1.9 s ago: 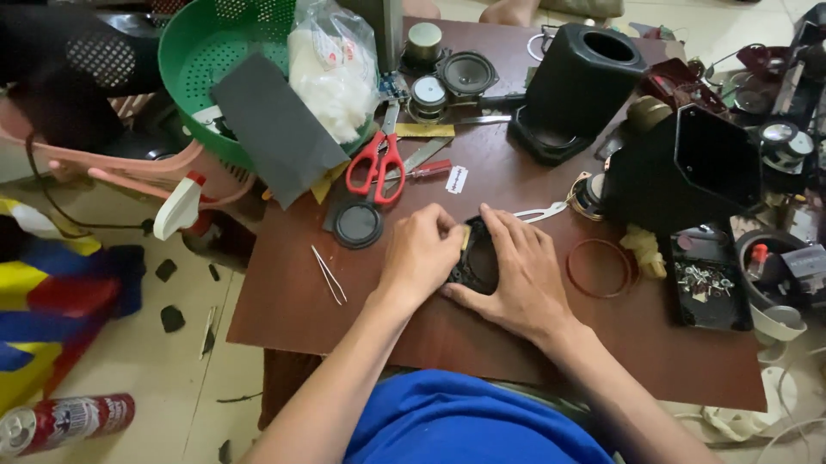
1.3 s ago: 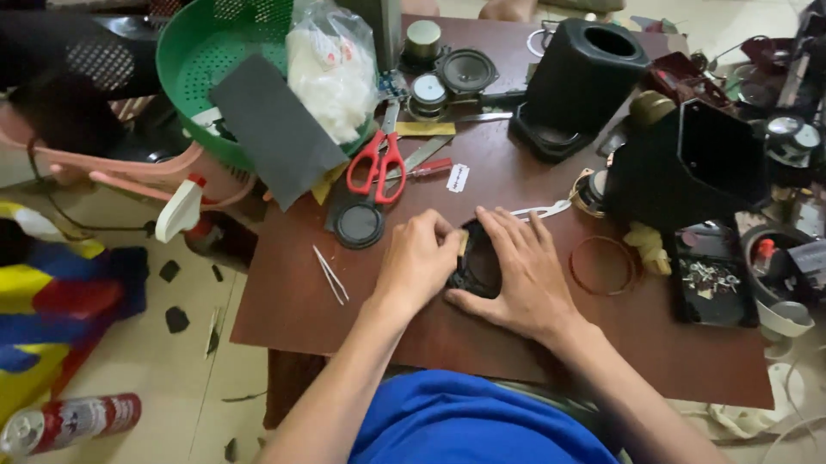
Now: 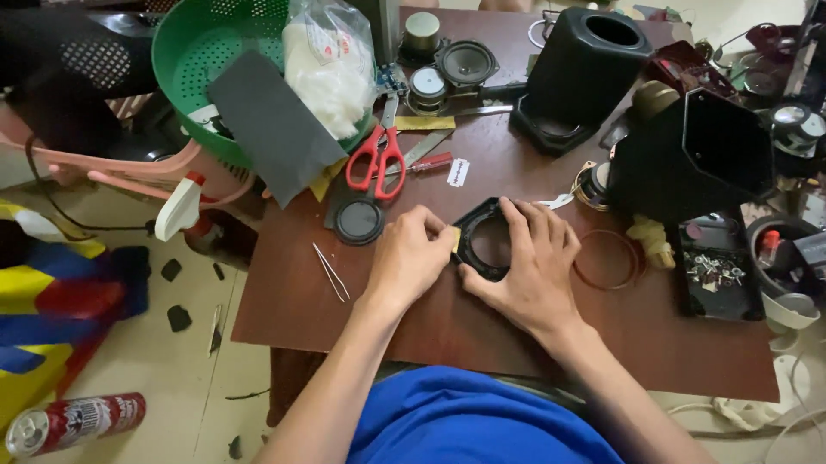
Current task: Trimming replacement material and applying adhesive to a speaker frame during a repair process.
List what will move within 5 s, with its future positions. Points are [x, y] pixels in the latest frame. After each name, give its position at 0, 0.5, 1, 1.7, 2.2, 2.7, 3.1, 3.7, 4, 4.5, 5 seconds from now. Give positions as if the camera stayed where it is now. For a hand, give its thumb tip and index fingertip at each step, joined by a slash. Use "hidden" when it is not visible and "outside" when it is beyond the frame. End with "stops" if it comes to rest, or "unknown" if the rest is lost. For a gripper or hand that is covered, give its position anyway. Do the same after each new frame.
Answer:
small yellow sandpaper piece: [456, 238] [461, 230] [460, 244] [458, 242] [455, 255] [461, 227] [459, 232] [435, 230] [443, 240] [461, 223] [457, 222]
left hand: [449, 232]/[445, 240] [455, 223]/[450, 228] [455, 237]/[447, 243] [454, 235]/[446, 237] [451, 248]/[444, 253] [455, 216]/[451, 221] [453, 222]/[447, 228] [430, 229]/[429, 230] [438, 236]/[440, 231] [459, 212]/[453, 218] [455, 212]/[449, 218]
right hand: [462, 272]/[502, 197] [442, 288]/[469, 212] [447, 288]/[471, 209] [446, 291]/[481, 198] [449, 287]/[481, 195] [446, 288]/[479, 196] [444, 288]/[478, 198] [460, 276]/[520, 201] [502, 267]/[497, 190] [455, 269]/[497, 202] [452, 280]/[488, 207]

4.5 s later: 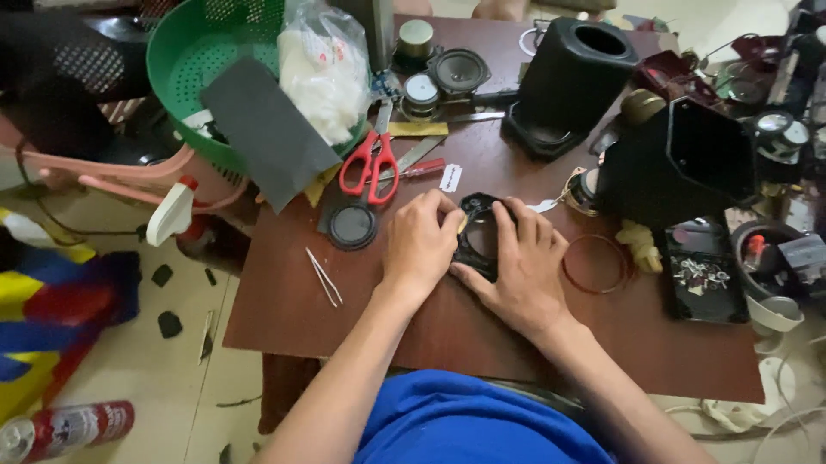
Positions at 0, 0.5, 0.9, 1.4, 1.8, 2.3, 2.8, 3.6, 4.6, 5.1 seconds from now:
small yellow sandpaper piece: [461, 223] [457, 223] [457, 226] [451, 243] [455, 232] hidden hidden hidden [441, 221] [455, 229]
left hand: [459, 213]/[453, 219] [455, 212]/[449, 218] [455, 218]/[447, 225] [448, 234]/[442, 243] [450, 218]/[444, 227] [456, 221]/[447, 227] [456, 234]/[449, 235] [455, 233]/[447, 234] [437, 215]/[440, 212] [454, 228]/[452, 224]
right hand: [454, 269]/[496, 203] [450, 280]/[487, 208] [444, 276]/[489, 211] [449, 278]/[485, 210] [448, 282]/[482, 212] [449, 278]/[487, 211] [449, 277]/[488, 212] [449, 276]/[488, 211] [521, 198]/[483, 202] [483, 234]/[543, 189]

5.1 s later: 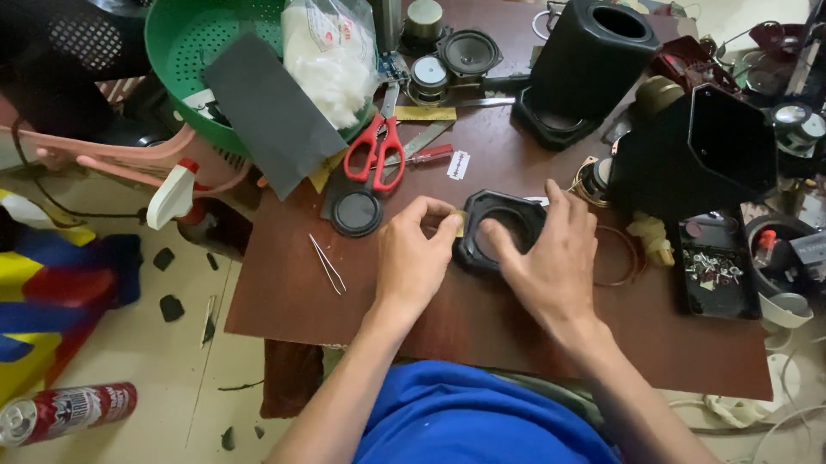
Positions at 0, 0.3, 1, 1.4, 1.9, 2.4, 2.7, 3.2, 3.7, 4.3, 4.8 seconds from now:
black plastic speaker frame: [501, 233] [495, 233] [491, 240] [496, 237] [480, 235] [475, 234] [478, 234] [473, 237] [482, 237] [488, 235] [490, 232]
small yellow sandpaper piece: [460, 223] hidden hidden hidden hidden hidden [455, 219] [456, 211] [451, 206] [434, 204] [422, 189]
left hand: [458, 221]/[456, 218] [470, 212]/[466, 210] [462, 217]/[455, 202] [465, 216]/[457, 202] [443, 221]/[434, 223] [447, 228]/[437, 226] [452, 217]/[441, 220] [454, 205]/[442, 207] [448, 196]/[436, 204] [429, 212]/[425, 206] [408, 198]/[401, 189]
right hand: [487, 228]/[550, 183] [462, 261]/[538, 188] [456, 284]/[512, 183] [464, 284]/[510, 182] [475, 285]/[506, 189] [448, 274]/[491, 188] [444, 275]/[492, 187] [443, 277]/[490, 192] [441, 267]/[506, 195] [453, 255]/[490, 205] [453, 253]/[484, 208]

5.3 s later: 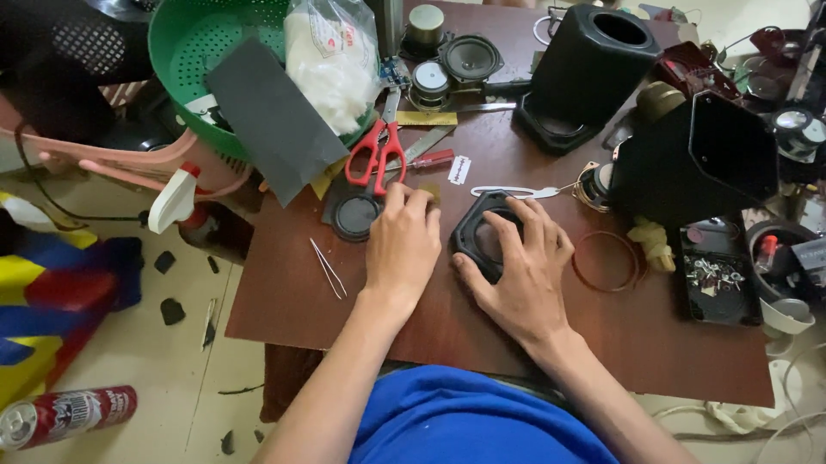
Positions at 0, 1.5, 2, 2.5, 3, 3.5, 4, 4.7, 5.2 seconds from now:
black plastic speaker frame: [490, 237] [497, 235] [491, 236] [459, 226] stops
small yellow sandpaper piece: [430, 195] [445, 182] [429, 136] [444, 149] stops
plastic bag of cotton wool: [332, 64] [332, 64] [332, 64] [332, 64] [339, 63] [360, 65] [377, 59] [323, 67] [341, 71]
left hand: [433, 215]/[431, 203] [440, 195]/[437, 191] [423, 144]/[417, 126] [364, 154]/[374, 158] [347, 129]/[364, 147] [368, 94]/[346, 122] [362, 86]/[363, 131] [335, 96]/[364, 113] [438, 155]/[438, 163]
right hand: [455, 257]/[486, 214] [465, 250]/[498, 207] [479, 241]/[526, 218] [462, 228]/[469, 222] [358, 132]/[361, 148] [367, 154]/[370, 175] [385, 160]/[381, 181] [428, 172]/[441, 157] [477, 174]/[476, 198]

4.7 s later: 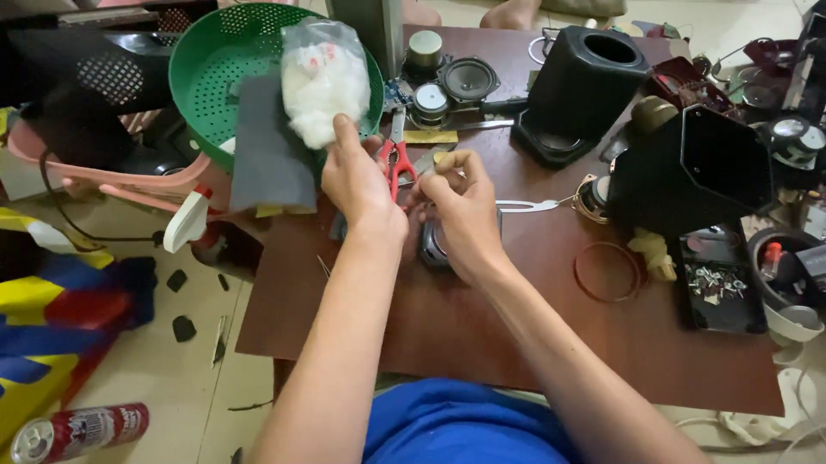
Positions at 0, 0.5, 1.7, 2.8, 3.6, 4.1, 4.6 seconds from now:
plastic bag of cotton wool: [324, 84] [341, 90] stops
long steel tweezers: [484, 125] [484, 125] [450, 208] [469, 229] [397, 254] [348, 252] [271, 256]
small cotton wad: hidden hidden hidden [498, 211] [376, 213] [324, 225] [252, 229]
left hand: [335, 112]/[363, 127] [435, 166]/[435, 174] [443, 216]/[457, 213] [466, 237]/[474, 233] [401, 240]/[414, 241] [274, 263]/[265, 269] [226, 218]/[182, 234]
right hand: [425, 182]/[438, 168] [474, 184]/[473, 206] [520, 185]/[518, 170] [512, 185]/[496, 200] [429, 260]/[457, 254] [387, 263]/[384, 290] [311, 266]/[313, 290]

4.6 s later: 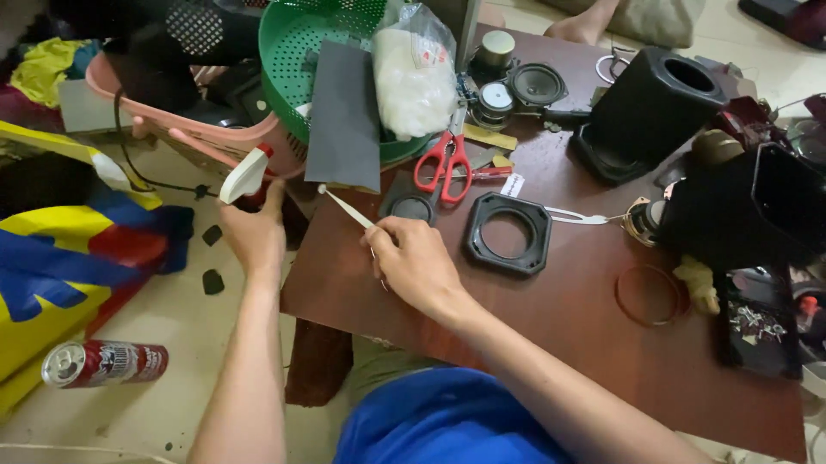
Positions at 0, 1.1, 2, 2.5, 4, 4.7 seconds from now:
small cotton wad: [321, 188] [314, 204] stops
spray bottle with white trigger head: [254, 191] [254, 227] [263, 226] [268, 232] [257, 230] [248, 230]
left hand: [284, 175]/[237, 184] [280, 226]/[247, 226] [294, 219]/[251, 215] [294, 226]/[255, 218] [285, 222]/[245, 219] [288, 221]/[243, 223]
right hand: [372, 234]/[367, 258] [361, 236]/[365, 249] stops

